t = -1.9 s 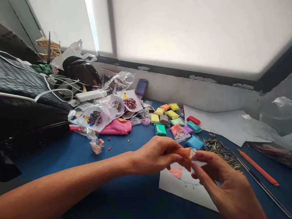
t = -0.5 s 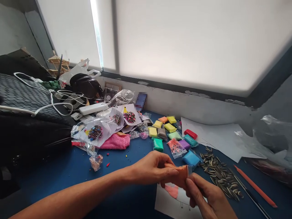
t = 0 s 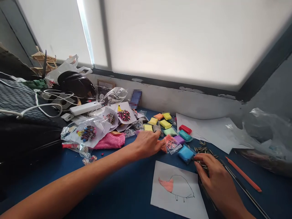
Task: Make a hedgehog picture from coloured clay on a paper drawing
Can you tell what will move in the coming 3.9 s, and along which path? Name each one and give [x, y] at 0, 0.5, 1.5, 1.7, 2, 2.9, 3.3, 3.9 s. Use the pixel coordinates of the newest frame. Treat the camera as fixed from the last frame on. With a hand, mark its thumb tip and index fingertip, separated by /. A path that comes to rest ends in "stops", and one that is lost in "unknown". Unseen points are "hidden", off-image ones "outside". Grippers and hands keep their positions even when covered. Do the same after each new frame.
orange clay packet: [163, 147] [160, 147] [153, 148] stops
yellow clay packet: [165, 124] [165, 124] [165, 124] [165, 124] [165, 124] [168, 125] [180, 140] [180, 163]
left hand: [164, 140]/[157, 140] [169, 149]/[171, 144] [178, 148]/[177, 141] [179, 147]/[179, 138] [173, 136]/[171, 129] [174, 128]/[173, 123] [180, 136]/[187, 138] [195, 173]/[186, 164]
right hand: [196, 161]/[192, 159] [187, 159]/[185, 150] [185, 163]/[182, 153] [185, 163]/[181, 153] [186, 165]/[182, 155] [184, 163]/[180, 156] [188, 160]/[185, 148] [188, 163]/[189, 175]

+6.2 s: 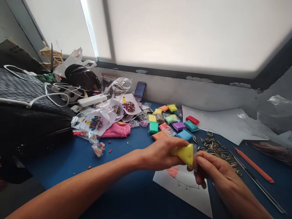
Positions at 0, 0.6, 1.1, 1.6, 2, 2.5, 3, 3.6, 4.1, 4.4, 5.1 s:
yellow clay packet: [185, 154] [186, 149] [190, 152] [190, 155] [190, 155] [190, 164] [190, 161] [186, 156] [180, 153] [179, 157] [178, 159]
left hand: [188, 164]/[189, 157] [182, 158]/[195, 142] [188, 157]/[181, 162] [187, 157]/[182, 163] [184, 164]/[182, 169] [184, 168]/[181, 174] [188, 167]/[192, 155] [184, 158]/[181, 158] [184, 154]/[184, 154] [181, 157]/[184, 156] [192, 153]/[182, 167]
right hand: [195, 156]/[193, 174] [194, 154]/[194, 170] [186, 161]/[186, 172] [197, 161]/[203, 179] [194, 158]/[196, 171] [191, 165]/[194, 174] unknown

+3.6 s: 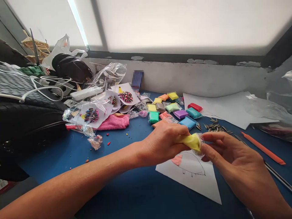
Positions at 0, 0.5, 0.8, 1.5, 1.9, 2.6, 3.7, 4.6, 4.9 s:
yellow clay packet: [192, 142] [185, 139] [184, 143] [184, 145] [187, 142] [189, 142] [187, 146] [189, 143] [188, 141]
lump of yellow clay: hidden hidden hidden hidden hidden [203, 148] [201, 151] [197, 145] [207, 144]
left hand: [190, 144]/[186, 144] [190, 140]/[190, 140] [187, 144]/[189, 142] [201, 137]/[188, 153] [200, 138]/[192, 139] [200, 152]/[190, 138] [193, 144]/[187, 141] [189, 145]/[177, 151] [203, 150]/[188, 153]
right hand: [199, 145]/[199, 139] [194, 149]/[191, 135] [191, 151]/[190, 140] [196, 153]/[191, 136] [195, 152]/[192, 137] [195, 152]/[198, 140] [191, 156]/[193, 142] [198, 145]/[194, 139] [199, 149]/[199, 138]

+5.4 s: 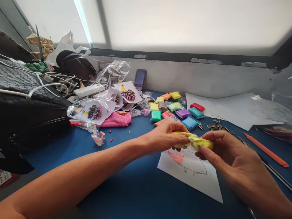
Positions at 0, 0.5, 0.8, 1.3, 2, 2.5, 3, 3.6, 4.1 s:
yellow clay packet: [186, 139] [182, 141] [181, 139] [182, 140] [182, 144] [182, 148] stops
lump of yellow clay: [205, 144] [200, 146] [211, 142] [227, 148] [217, 156] [212, 158] [219, 155] [220, 156] [224, 155]
left hand: [195, 140]/[191, 141] [196, 128]/[185, 141] [196, 126]/[187, 136] [195, 125]/[189, 142] [198, 130]/[190, 146] [202, 135]/[188, 150] [197, 135]/[191, 150] [196, 135]/[189, 145] [197, 134]/[189, 145]
right hand: [200, 146]/[201, 138] [203, 140]/[193, 137] [206, 142]/[205, 144] [227, 135]/[213, 140] [194, 149]/[188, 144] [190, 157]/[186, 152] [197, 151]/[195, 147] [198, 149]/[205, 151] [200, 146]/[202, 139]

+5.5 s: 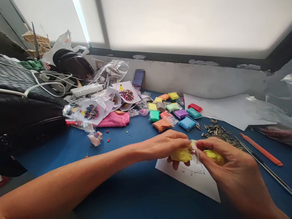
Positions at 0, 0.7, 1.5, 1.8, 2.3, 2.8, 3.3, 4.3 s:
yellow clay packet: [183, 153] [179, 143] [180, 143] [183, 141] [176, 116] [172, 116] stops
lump of yellow clay: [214, 157] [221, 152] [226, 149] [233, 148] [246, 146] [228, 157] [227, 150] [229, 150]
left hand: [192, 143]/[189, 152] [193, 129]/[183, 142] [201, 131]/[186, 142] [202, 154]/[189, 147] [183, 112]/[179, 110] [220, 161]/[214, 139] [203, 138]/[204, 142] [201, 133]/[198, 136]
right hand: [194, 150]/[193, 147] [198, 145]/[200, 148] [200, 145]/[208, 148] [207, 138]/[215, 148] [217, 134]/[214, 141] [211, 136]/[202, 144] [202, 141]/[197, 142] [205, 139]/[196, 138]

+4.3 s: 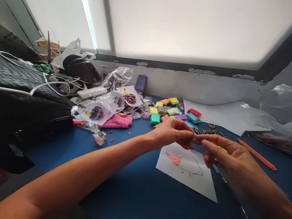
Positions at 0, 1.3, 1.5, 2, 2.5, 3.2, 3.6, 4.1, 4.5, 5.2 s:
lump of yellow clay: [223, 151] [196, 142] [198, 144] [196, 149] [199, 148] [194, 151] [192, 158] [198, 153] [195, 154] [193, 150]
left hand: [198, 135]/[196, 138] [184, 133]/[187, 136] [192, 134]/[185, 141] [198, 137]/[196, 156] [209, 146]/[197, 158] [205, 163]/[200, 166] [203, 167]/[199, 174] [209, 164]/[199, 156] [205, 147]/[195, 153] [202, 154]/[193, 153]
right hand: [201, 140]/[194, 140] [193, 144]/[192, 135] [196, 147]/[196, 142] [196, 158]/[196, 145] [200, 155]/[199, 146] [200, 154]/[194, 147] [196, 160]/[189, 156] [200, 157]/[195, 151] [201, 154]/[198, 151] [199, 155]/[196, 157]

